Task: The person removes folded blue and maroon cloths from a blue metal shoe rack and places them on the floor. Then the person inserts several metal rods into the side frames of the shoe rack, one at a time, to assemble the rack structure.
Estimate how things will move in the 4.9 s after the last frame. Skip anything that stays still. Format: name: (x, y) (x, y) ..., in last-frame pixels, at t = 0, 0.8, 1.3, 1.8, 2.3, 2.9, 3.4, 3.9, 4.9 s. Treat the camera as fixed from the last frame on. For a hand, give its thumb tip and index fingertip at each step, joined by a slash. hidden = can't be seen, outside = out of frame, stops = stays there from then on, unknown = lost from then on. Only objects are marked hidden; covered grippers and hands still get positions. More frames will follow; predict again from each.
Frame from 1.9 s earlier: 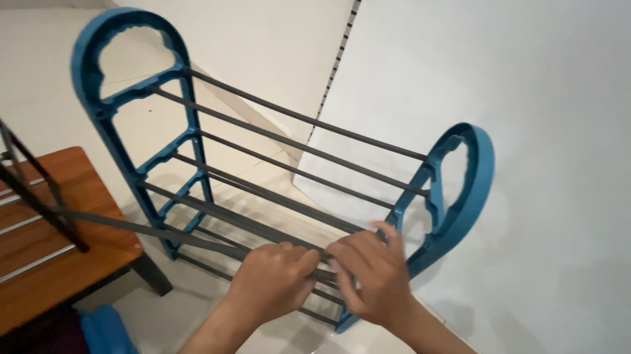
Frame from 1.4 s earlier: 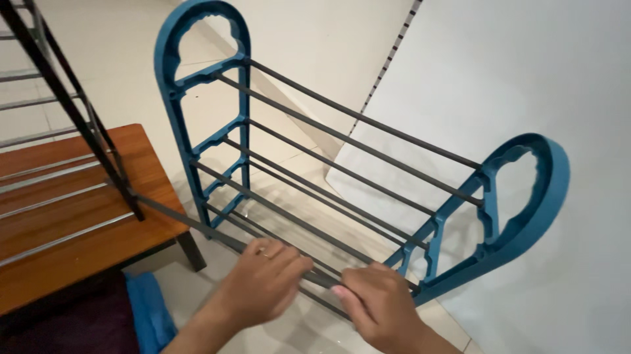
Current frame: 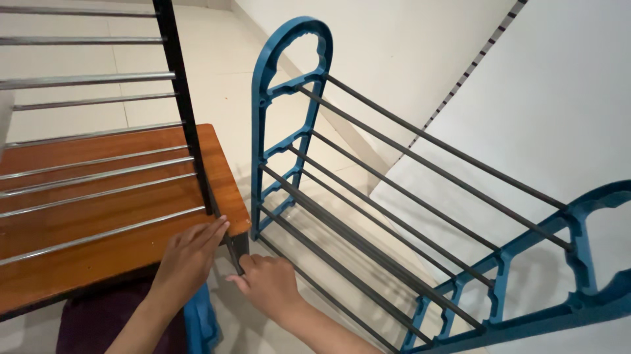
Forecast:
dark gray metal rod: (211, 197) (201, 168) stops
dark gray metal rod: (426, 162) (426, 162) (426, 162) (426, 162) (426, 162) (427, 175) (428, 178) (432, 178) (441, 183)
blue-sided shoe rack: (385, 211) (385, 211) (385, 211) (385, 211) (385, 211) (385, 211) (394, 220) (397, 220) (400, 224)
left hand: (207, 253)/(224, 223) (275, 246)/(292, 227) (311, 229)/(322, 212) (314, 223)/(319, 204) (324, 201)/(336, 184) (289, 129)/(299, 106) (277, 114)/(279, 103) (277, 115)/(275, 114) (276, 115)/(280, 107)
right hand: (227, 282)/(249, 275) (320, 276)/(317, 272) (364, 256)/(365, 234) (397, 269)/(385, 249) (392, 255)/(389, 248) (340, 151)/(344, 130) (307, 129)/(314, 124) (300, 115)/(304, 113) (301, 114)/(302, 115)

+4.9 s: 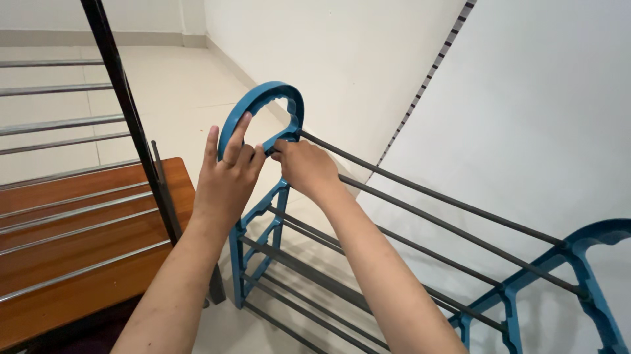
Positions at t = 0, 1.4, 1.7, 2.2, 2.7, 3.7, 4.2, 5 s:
dark gray metal rod: (422, 214) (428, 212) (428, 206) (415, 220) (410, 240) (403, 226) (420, 218) (420, 216)
left hand: (250, 160)/(253, 152) (251, 162)/(256, 150) (250, 162)/(255, 150) (246, 160)/(250, 150) (242, 167)/(251, 143) (286, 208)/(283, 197) (286, 199)/(287, 192) (287, 207)/(289, 197)
right hand: (276, 155)/(277, 156) (267, 154)/(283, 164) (266, 155)/(286, 167) (281, 171)/(288, 173) (297, 212)/(308, 209) (465, 254)/(464, 240) (482, 239)/(501, 253) (506, 223)/(514, 250)

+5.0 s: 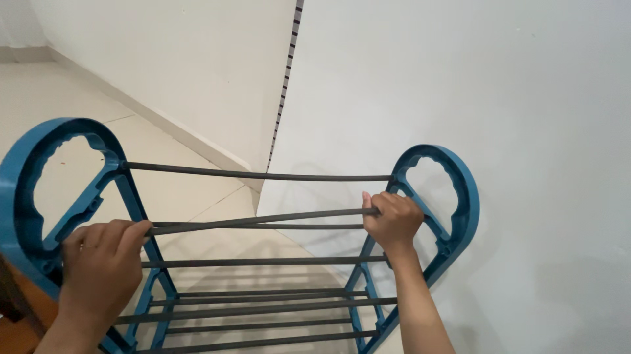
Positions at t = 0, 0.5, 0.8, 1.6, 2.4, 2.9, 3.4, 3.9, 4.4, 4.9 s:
dark gray metal rod: (256, 219) (259, 222) (258, 224) (254, 225) (253, 227) (254, 225) (248, 227) (251, 228) (247, 224) (243, 228)
left hand: (141, 242)/(143, 229) (157, 244)/(150, 238) (155, 243)/(148, 235) (155, 249)/(142, 238) (141, 243)/(138, 240) (150, 247)/(143, 237) (151, 257)/(138, 241) (146, 260)/(143, 244) (151, 255)/(171, 236) (151, 260)/(158, 241)
right hand: (366, 192)/(378, 215) (368, 198)/(381, 216) (372, 207)/(380, 211) (363, 199)/(377, 217) (365, 199)/(376, 206) (365, 192)/(377, 208) (351, 202)/(372, 217) (357, 188)/(371, 198) (363, 182)/(368, 194) (360, 182)/(370, 197)

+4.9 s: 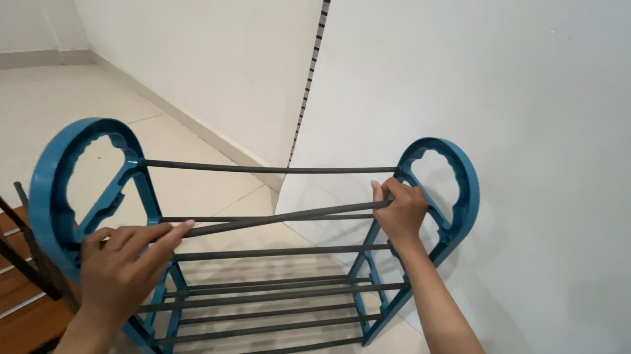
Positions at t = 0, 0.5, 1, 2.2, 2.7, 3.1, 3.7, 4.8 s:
dark gray metal rod: (43, 256) (43, 256) (43, 256) (43, 256) (43, 256) (43, 256) (44, 299) (53, 288)
dark gray metal rod: (258, 220) (255, 213) (266, 212) (126, 316) (173, 346) (155, 334) (131, 317) (82, 292)
left hand: (172, 246)/(179, 228) (140, 238)/(164, 221) (149, 240)/(175, 218) outside/(9, 332) (52, 318)/(65, 290) (109, 317)/(78, 270) outside/(66, 325) (95, 352)/(79, 335)
right hand: (374, 182)/(383, 197) (377, 194)/(375, 195) (376, 192)/(369, 184) (292, 317)/(279, 313) outside unknown

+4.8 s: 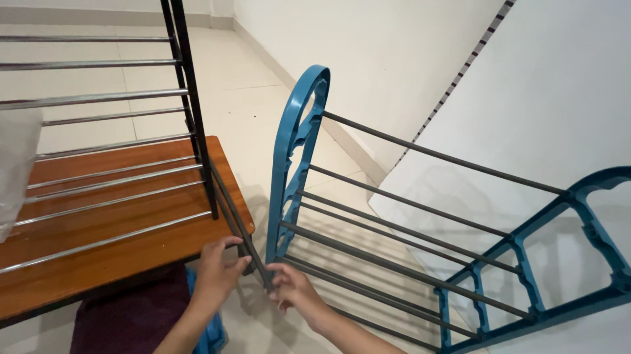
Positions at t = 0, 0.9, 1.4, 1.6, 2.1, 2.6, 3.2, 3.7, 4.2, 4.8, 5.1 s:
dark gray metal rod: (220, 202) (221, 201) (217, 197) (220, 178) stops
dark gray metal rod: (235, 211) (227, 200) (224, 196) (227, 177) stops
dark gray metal rod: (441, 156) (441, 156) (441, 156) (441, 156) (441, 156) (425, 157) (446, 164) (442, 163) (435, 161) (443, 169) (445, 169)
blue-sided shoe rack: (406, 231) (406, 231) (406, 231) (406, 231) (406, 231) (391, 230) (406, 230) (400, 232) (396, 233) (407, 240) (410, 240)
left hand: (247, 258)/(239, 241) (251, 274)/(248, 246) (254, 269)/(255, 243) (272, 256)/(278, 241) (336, 223)/(348, 210) (334, 174)/(346, 158) (319, 132)/(329, 114) (318, 138)/(326, 112) (307, 163)/(314, 120) (311, 152)/(318, 122) (311, 156)/(317, 125)
right hand: (276, 293)/(268, 269) (261, 267)/(253, 249) (276, 281)/(264, 263) (306, 282)/(292, 275) (389, 200)/(386, 172) (399, 159)/(400, 148) (413, 157)/(414, 154) (383, 154)/(384, 136) (333, 136)/(327, 114) (333, 129)/(330, 124) (333, 131)/(330, 127)

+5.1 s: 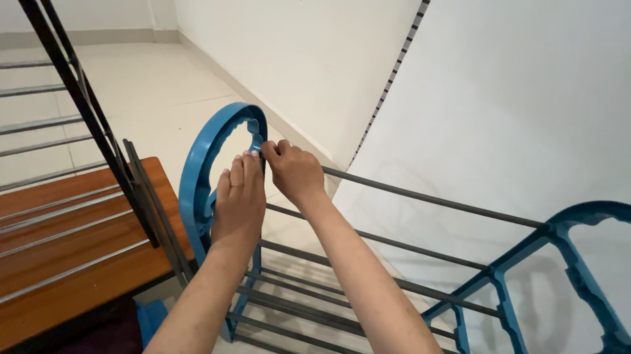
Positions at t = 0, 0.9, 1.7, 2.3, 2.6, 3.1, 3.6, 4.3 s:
dark gray metal rod: (402, 192) (406, 199) (402, 197) (417, 201) (416, 206) (414, 201) (422, 209) (432, 221)
blue-sided shoe rack: (373, 273) (372, 279) (369, 277) (379, 283) (382, 284) (382, 283) (386, 288) (391, 296)
right hand: (276, 156)/(271, 152) (272, 157)/(274, 152) (268, 153)/(271, 160) (275, 157)/(284, 157) (275, 157)/(284, 159) (274, 154)/(279, 150) (272, 151)/(281, 153) (274, 174)/(286, 169)

